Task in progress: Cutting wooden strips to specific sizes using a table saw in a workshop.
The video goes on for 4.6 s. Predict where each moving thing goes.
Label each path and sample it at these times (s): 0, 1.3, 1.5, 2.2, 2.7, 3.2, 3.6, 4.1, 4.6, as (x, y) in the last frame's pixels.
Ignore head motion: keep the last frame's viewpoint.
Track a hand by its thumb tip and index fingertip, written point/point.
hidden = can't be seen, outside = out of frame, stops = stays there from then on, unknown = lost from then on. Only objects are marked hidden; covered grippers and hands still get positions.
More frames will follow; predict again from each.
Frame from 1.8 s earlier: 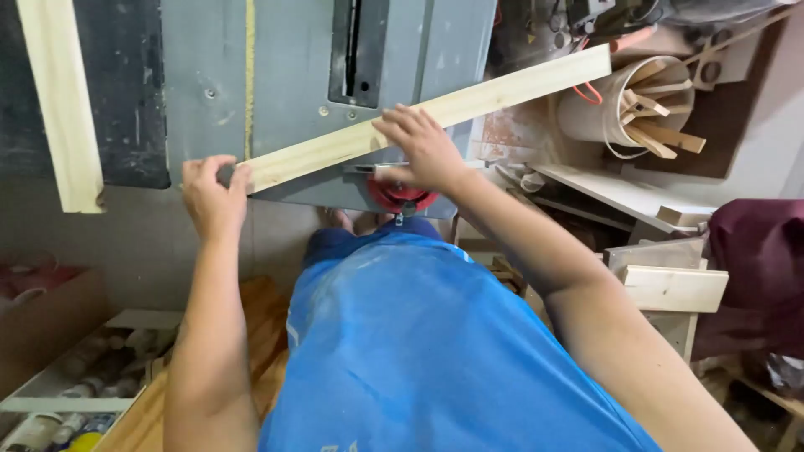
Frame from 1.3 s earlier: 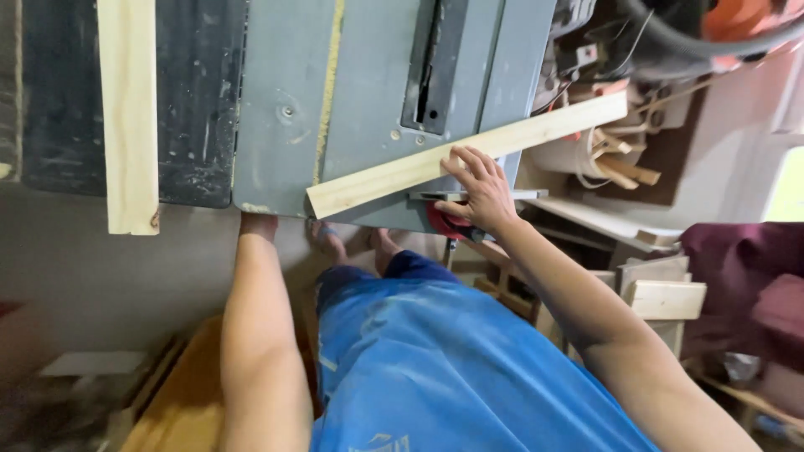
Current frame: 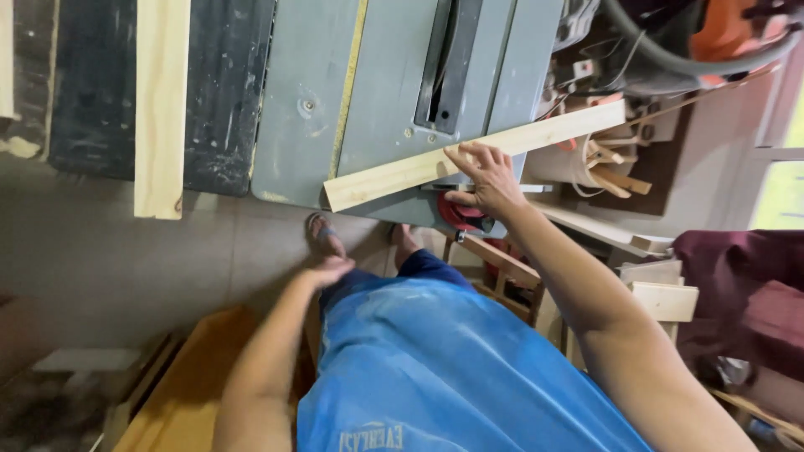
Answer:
pale wooden strip: (477, 153) (533, 177) (538, 176) (555, 175) (557, 166) (558, 161) (563, 148) (568, 131) (572, 123)
red miter gauge with metal fence: (467, 207) (470, 207) (468, 205) (468, 205) (468, 196) (467, 188) (471, 177) (474, 161) (478, 152)
left hand: (365, 262)/(357, 263) (492, 234)/(479, 226) (493, 232)/(479, 225) (495, 230)/(481, 225) (498, 223)/(485, 215) (499, 213)/(486, 205) (504, 200)/(489, 190) (506, 182)/(491, 170) (510, 172)/(494, 163)
right hand: (444, 198)/(449, 153) (464, 202)/(462, 155) (468, 198)/(476, 158) (461, 196)/(453, 167) (462, 187)/(460, 162) (462, 178)/(460, 154) (463, 165)/(462, 143) (467, 147)/(464, 126) (468, 138)/(465, 118)

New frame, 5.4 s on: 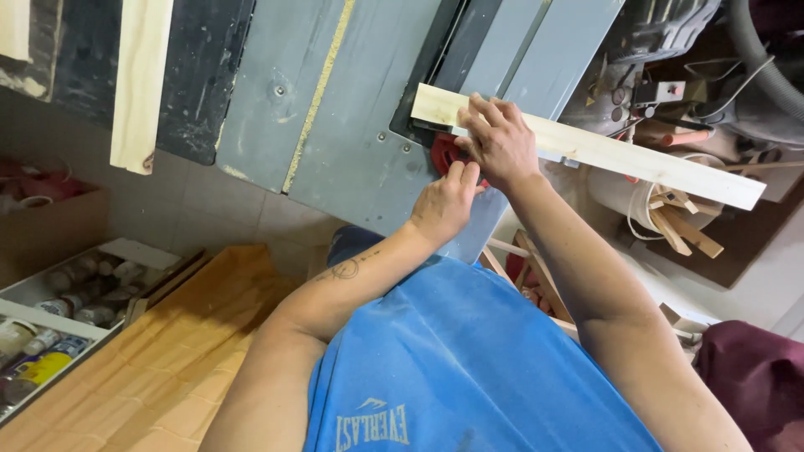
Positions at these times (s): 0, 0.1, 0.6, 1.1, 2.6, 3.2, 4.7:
pale wooden strip: (585, 147) (587, 146) (596, 136) (601, 126) (622, 112) (552, 240) (215, 124)
red miter gauge with metal fence: (460, 153) (461, 152) (464, 145) (469, 138) (478, 121) (420, 240) (418, 247)
left hand: (487, 188)/(473, 175) (487, 188)/(473, 174) (492, 182)/(476, 167) (491, 171)/(478, 165) (503, 153)/(493, 131) (431, 263)/(417, 231) (266, 141)/(227, 135)
right hand: (455, 139)/(462, 114) (454, 138)/(463, 113) (458, 130)/(466, 105) (461, 125)/(470, 102) (469, 104)/(479, 84) (412, 225)/(418, 200) (417, 265)/(425, 239)

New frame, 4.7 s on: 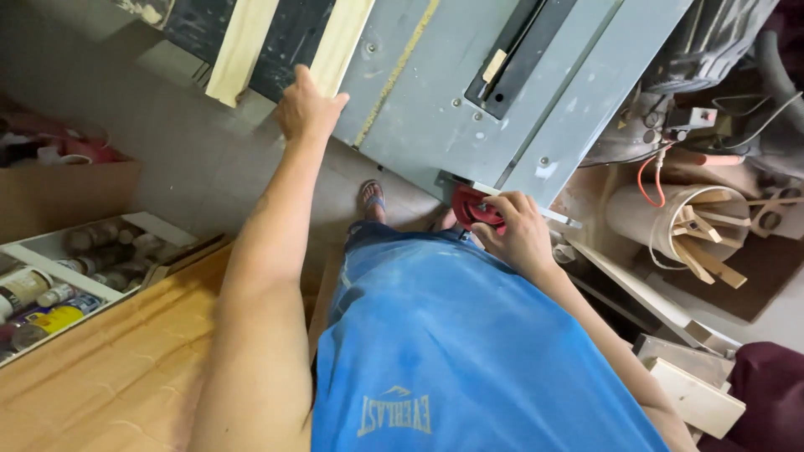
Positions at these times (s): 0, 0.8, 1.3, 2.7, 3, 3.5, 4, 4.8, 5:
pale wooden strip: (342, 38) (302, 83) stops
pale wooden strip with knots: (242, 48) (260, 36) (585, 238) (589, 197) (588, 196) (573, 209) (584, 213) (614, 157) (619, 151)
red miter gauge with metal fence: (480, 206) (485, 209) (483, 196) (506, 211) (500, 209) (514, 222) (478, 206) (510, 150) (515, 143)
left hand: (344, 96)/(310, 85) (274, 105)/(241, 99) (375, 229)/(365, 198) (503, 233)/(493, 182) (495, 232)/(489, 186) (487, 245)/(492, 203) (488, 250)/(476, 234) (515, 171)/(517, 170) (518, 166)/(521, 164)
right hand: (475, 226)/(486, 201) (480, 224)/(489, 203) (489, 242)/(495, 192) (551, 214)/(549, 171) (477, 213)/(480, 171) (473, 196)/(478, 172) (468, 203)/(479, 174) (501, 143)/(517, 124) (504, 137)/(520, 116)

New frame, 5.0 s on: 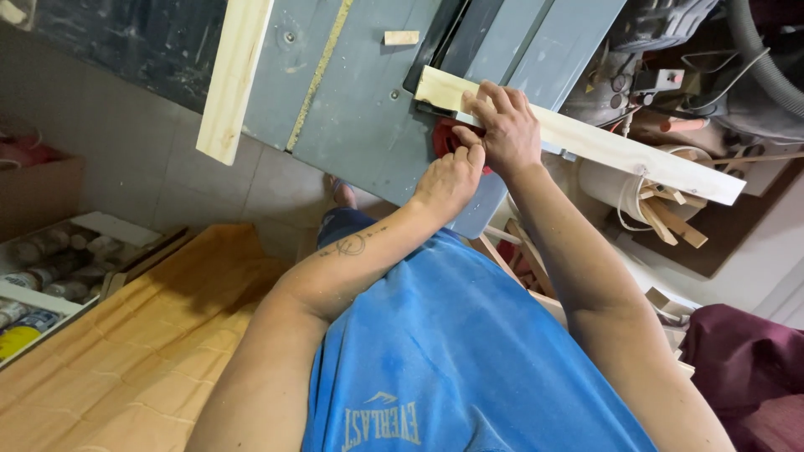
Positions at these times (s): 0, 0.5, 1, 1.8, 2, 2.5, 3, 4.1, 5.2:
pale wooden strip with knots: (577, 136) (588, 126) (590, 124) (592, 125) (591, 125) (595, 122) (604, 110) (622, 88) (591, 151)
red miter gauge with metal fence: (460, 139) (467, 128) (468, 127) (469, 127) (469, 127) (470, 125) (477, 114) (488, 95) (457, 151)
small chipped wood offcut: hidden hidden hidden hidden hidden hidden hidden (449, 32) (426, 60)
left hand: (470, 158)/(474, 156) (484, 155)/(478, 149) (482, 155)/(480, 149) (491, 156)/(479, 152) (487, 156)/(480, 151) (484, 151)/(482, 147) (489, 140)/(489, 136) (492, 117)/(499, 108) (468, 170)/(462, 140)
right hand: (453, 128)/(469, 102) (460, 116)/(474, 92) (461, 116)/(476, 90) (463, 115)/(480, 91) (462, 115)/(480, 91) (466, 111)/(483, 87) (472, 98)/(491, 78) (477, 79)/(500, 55) (449, 142)/(470, 120)

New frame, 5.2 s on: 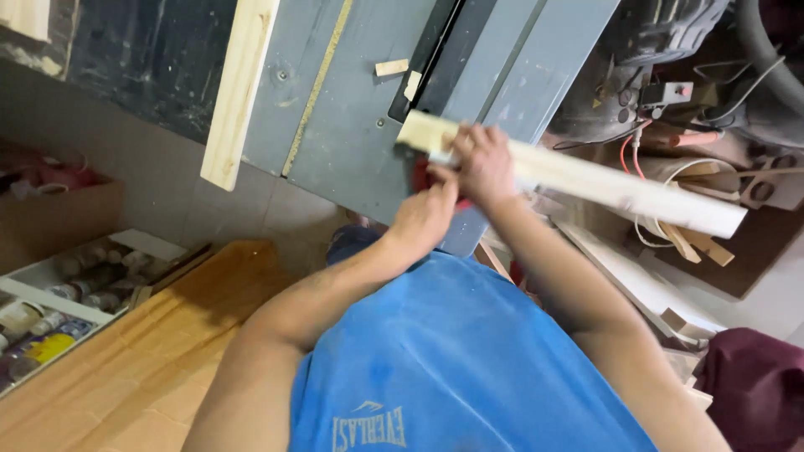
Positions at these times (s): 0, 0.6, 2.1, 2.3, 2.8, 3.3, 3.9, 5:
pale wooden strip: (240, 85) (240, 85) (236, 62) (241, 49) (209, 57) (124, 153) (69, 117) (89, 93)
pale wooden strip with knots: (572, 175) (548, 216) (239, 60) (245, 48) (214, 48) (126, 145) (65, 108) (94, 81)
red miter gauge with metal fence: (440, 177) (441, 224) (423, 226) stops
left hand: (449, 196)/(442, 168) (443, 215)/(425, 185) (241, 134)/(205, 121) (244, 149)/(206, 127) (43, 174)/(2, 131) outside outside outside
right hand: (434, 168)/(453, 147) (523, 198)/(546, 206) (219, 195)/(214, 150) (234, 197)/(232, 178) (241, 181)/(294, 160) (288, 195)/(341, 181) (263, 201)/(262, 171) (292, 181)/(311, 167)

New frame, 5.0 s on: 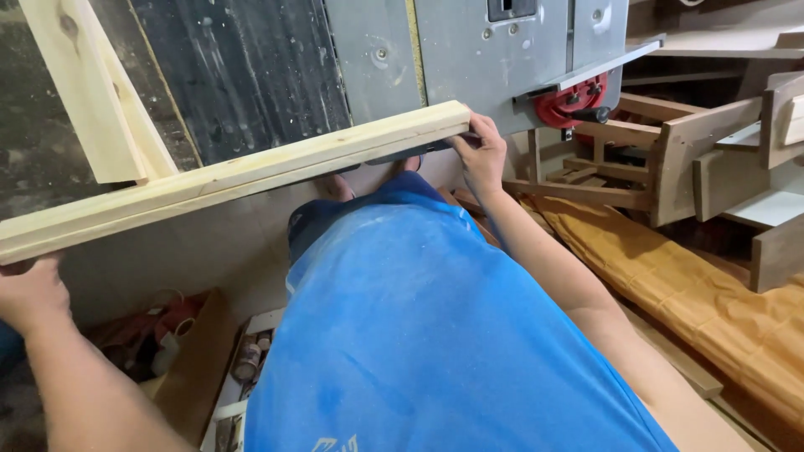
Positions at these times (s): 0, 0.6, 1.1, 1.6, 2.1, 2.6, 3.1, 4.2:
pale wooden strip: (239, 186) (229, 177) (273, 152) (252, 163) (248, 170) (220, 173) (193, 189) (231, 224)
pale wooden strip with knots: (236, 171) (226, 164) (268, 140) (246, 151) (242, 157) (215, 161) (187, 177) (229, 214)
left hand: (62, 233)/(24, 224) (56, 222)/outside (62, 217)/outside (51, 222)/outside (56, 215)/outside (22, 220)/outside (36, 221)/outside (46, 188)/(18, 176)
right hand: (448, 134)/(459, 109) (451, 121)/(459, 109) (466, 102)/(480, 97) (455, 113)/(476, 93) (460, 132)/(470, 114) (448, 127)/(456, 98) (254, 208)/(224, 149) (283, 207)/(280, 181)

